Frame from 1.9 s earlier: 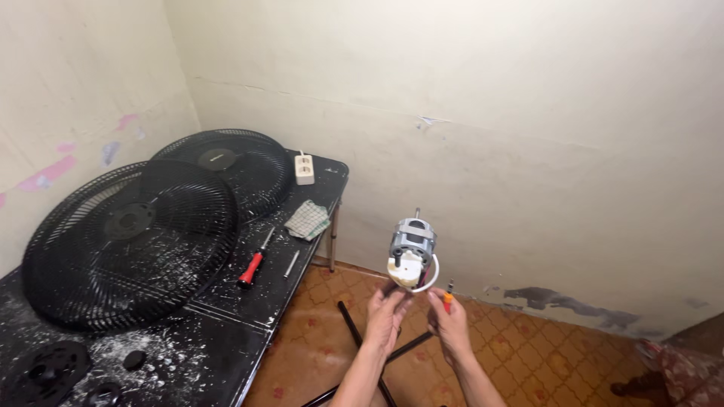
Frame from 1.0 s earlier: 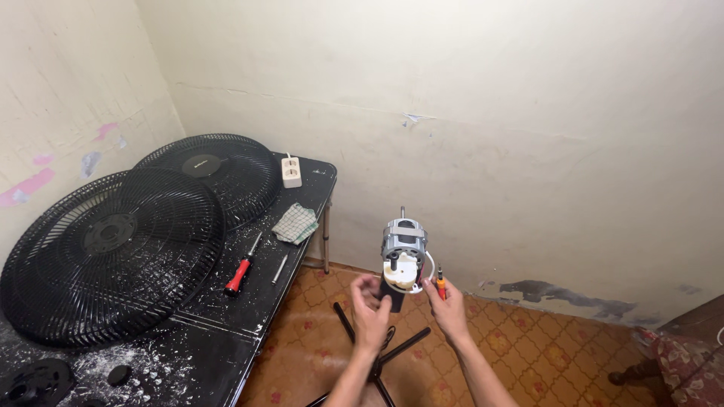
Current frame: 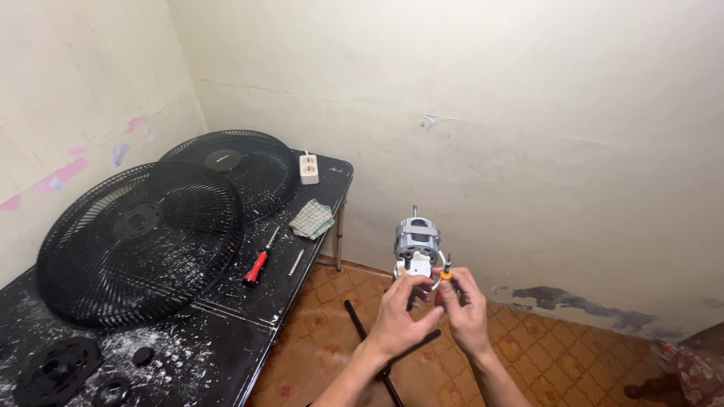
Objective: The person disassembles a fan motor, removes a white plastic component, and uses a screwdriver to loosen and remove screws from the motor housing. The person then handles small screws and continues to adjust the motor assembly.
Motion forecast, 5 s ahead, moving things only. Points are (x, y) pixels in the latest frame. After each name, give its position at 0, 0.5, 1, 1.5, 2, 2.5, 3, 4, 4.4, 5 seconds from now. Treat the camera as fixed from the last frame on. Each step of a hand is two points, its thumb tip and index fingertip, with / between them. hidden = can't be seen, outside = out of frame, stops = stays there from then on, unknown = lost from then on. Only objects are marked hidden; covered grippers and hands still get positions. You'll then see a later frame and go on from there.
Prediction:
orange and red screwdriver: (446, 276) (361, 266) (285, 251) stops
white plastic gearbox: (416, 268) (413, 269) (417, 268) (416, 267) (417, 267) (418, 269) (414, 268) (422, 256) (423, 252) (426, 251)
silver fan motor on black stand: (417, 240) (416, 239) (422, 238) (420, 235) (421, 236) (421, 238) (418, 236) (425, 227) (432, 226) (435, 226)
left hand: (437, 312)/(428, 285) (359, 281)/(354, 271) (285, 262)/(278, 256) (285, 262)/(277, 256) (285, 265)/(277, 253) (285, 255)/(278, 242) (433, 287)/(384, 249) (436, 265)/(409, 242) (439, 267)/(413, 241) (441, 263)/(419, 239)
right hand: (443, 285)/(436, 275) (425, 282)/(430, 264) (414, 287)/(424, 264) (414, 288)/(422, 267) (414, 289)/(423, 267) (422, 292)/(438, 266) (424, 250)/(425, 205) (425, 229)/(431, 204) (444, 230)/(452, 203) (428, 277)/(433, 258)

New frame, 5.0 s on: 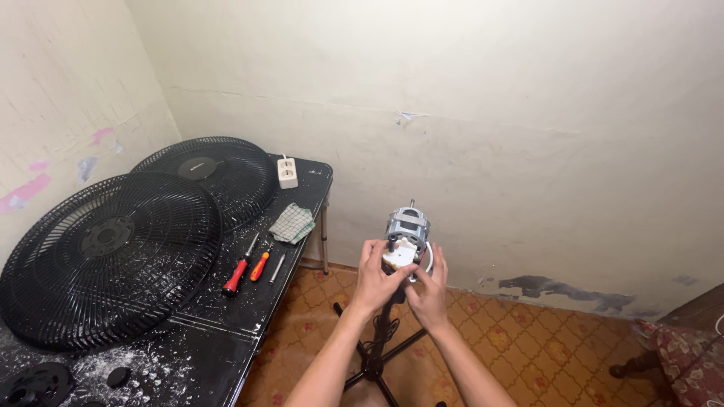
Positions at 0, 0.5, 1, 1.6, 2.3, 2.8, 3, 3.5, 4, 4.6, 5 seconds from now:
white plastic gearbox: (399, 254) (403, 255) (398, 258) (374, 263) (330, 285) (338, 276) (345, 275) (343, 267) (340, 266) (326, 269) (300, 282)
silver fan motor on black stand: (408, 228) (411, 229) (407, 229) (390, 233) (390, 238) (392, 239) (392, 241) (391, 242) (396, 243) (395, 251) (395, 251)
left hand: (415, 266)/(392, 243) (418, 265)/(394, 247) (412, 268)/(390, 244) (381, 273)/(370, 252) (309, 275)/(333, 267) (318, 268)/(337, 264) (323, 266)/(343, 260) (326, 267)/(345, 257) (321, 264)/(342, 253) (308, 271)/(317, 256) (282, 289)/(288, 273)
right hand: (404, 279)/(409, 260) (403, 271)/(412, 255) (399, 282)/(419, 260) (400, 245)/(405, 216) (400, 247)/(410, 217) (403, 251)/(415, 222) (405, 254)/(416, 224) (402, 256)/(416, 227) (407, 263)/(415, 221) (413, 251)/(424, 222) (335, 294)/(328, 267)

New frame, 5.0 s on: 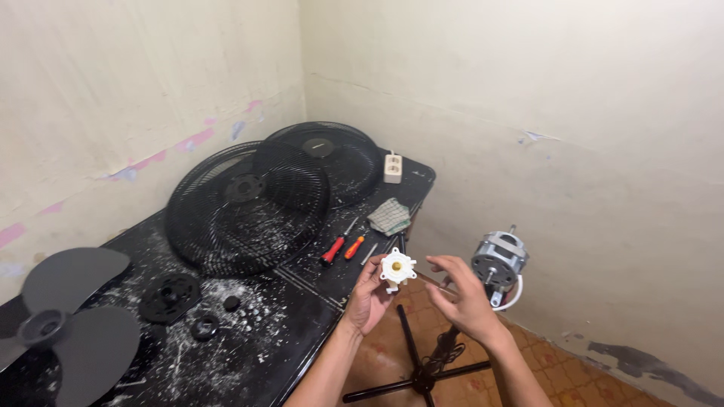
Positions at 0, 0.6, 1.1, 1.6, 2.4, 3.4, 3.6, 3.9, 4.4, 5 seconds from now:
white plastic gearbox: (397, 268) (366, 288) (342, 301) (278, 318) (177, 358) (173, 354) (175, 353) (175, 355) (175, 355) hidden
left hand: (380, 269)/(387, 257) (349, 298)/(361, 278) (349, 332)/(336, 292) (288, 344)/(265, 312) (197, 380)/(162, 359) (191, 375)/(158, 354) (193, 376)/(156, 356) (185, 384)/(144, 367) (293, 349)/(290, 347) (490, 317)/(473, 264)
right hand: (431, 289)/(432, 261) (387, 295)/(379, 272) (366, 306)/(355, 283) (321, 314)/(314, 299) (315, 319)/(312, 311) (316, 318)/(312, 311) (320, 316)/(315, 309) (329, 313)/(324, 306) (441, 321)/(437, 314) (501, 288)/(534, 243)

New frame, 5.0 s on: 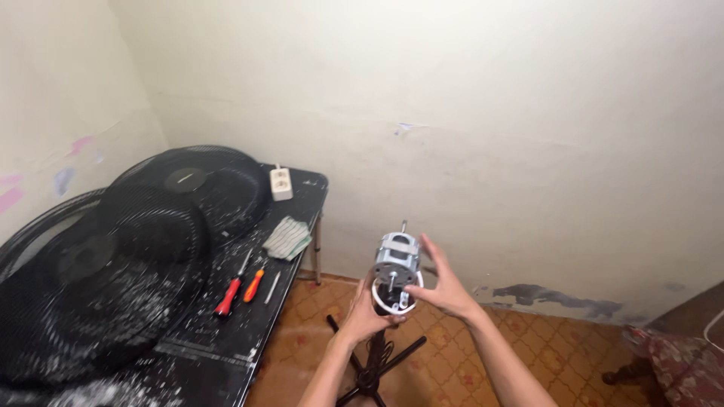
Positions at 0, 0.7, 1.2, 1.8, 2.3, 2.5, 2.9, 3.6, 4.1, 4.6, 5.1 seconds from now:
silver fan motor on black stand: (398, 259) (407, 250) (409, 268) (411, 272) (407, 265) (407, 266) (402, 266) (399, 272) (396, 273) stops
left hand: (403, 318)/(375, 268) (419, 296)/(403, 273) (396, 319)/(387, 271) (417, 277)/(396, 249) (410, 271)/(391, 244) (412, 269)/(390, 245) (404, 273)/(388, 247) (399, 276)/(387, 249) (393, 277)/(385, 250) stops
right hand: (405, 289)/(424, 234) (418, 277)/(417, 226) (418, 289)/(420, 242) (426, 285)/(418, 254) (421, 280)/(418, 256) (434, 311)/(435, 309) (420, 320)/(422, 309) (420, 318)/(401, 307) (409, 333)/(399, 313) (438, 305)/(435, 286) (410, 292)/(408, 261)

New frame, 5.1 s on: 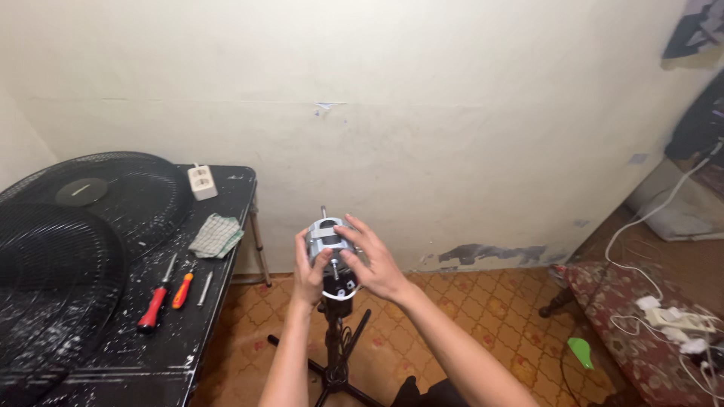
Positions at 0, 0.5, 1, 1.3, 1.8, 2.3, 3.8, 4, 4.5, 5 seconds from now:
orange and red screwdriver: (184, 288) (184, 288) (184, 288) (184, 288) (184, 288) (184, 288) (395, 233) (389, 246) (396, 250) (402, 247)
silver fan motor on black stand: (329, 243) (333, 240) (336, 237) (335, 238) (336, 238) (337, 237) (337, 244) (338, 246) (347, 238) (334, 244)
left hand: (328, 248)/(317, 228) (327, 251)/(308, 227) (234, 291)/(234, 290) (178, 308)/(168, 298) (186, 301)/(168, 301) (184, 298)/(171, 298) (325, 309)/(306, 298) (352, 302)/(308, 272) (366, 282)/(346, 263) (363, 272)/(340, 261)
right hand: (344, 254)/(338, 227) (345, 243)/(340, 225) (352, 234)/(344, 219) (365, 231)/(343, 220) (363, 233)/(347, 221) (364, 231)/(348, 219) (395, 228)/(378, 236) (390, 236)/(383, 257) (396, 238)/(390, 257) (404, 236)/(397, 253)

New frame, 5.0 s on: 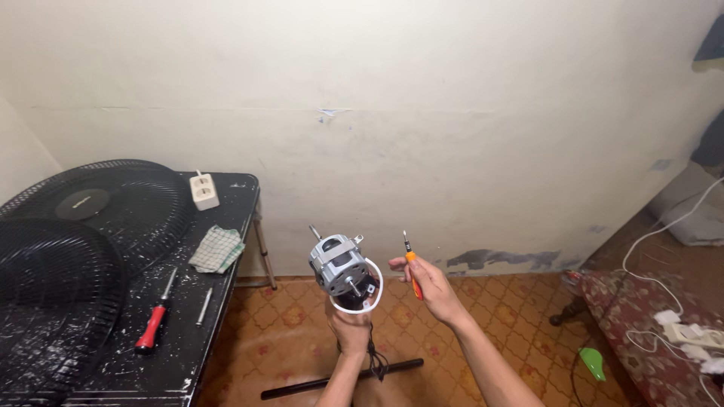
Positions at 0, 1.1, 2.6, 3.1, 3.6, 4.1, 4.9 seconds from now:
orange and red screwdriver: (412, 267) (412, 262) (415, 263) (426, 265) (423, 285) (414, 286) (415, 284)
silver fan motor on black stand: (338, 266) (353, 272) (386, 268) (393, 263) (395, 280) (387, 290) (386, 290)
left hand: (369, 296)/(345, 284) (378, 305)/(356, 286) (408, 302)/(387, 278) (414, 304)/(400, 285) (416, 320)/(410, 303) (411, 325)/(407, 313) (408, 324)/(405, 314)
right hand: (413, 261)/(406, 278) (414, 250)/(392, 234) (419, 248)/(397, 236) (431, 255)/(413, 236) (431, 275)/(414, 255) (419, 277)/(401, 259) (416, 275)/(396, 260)

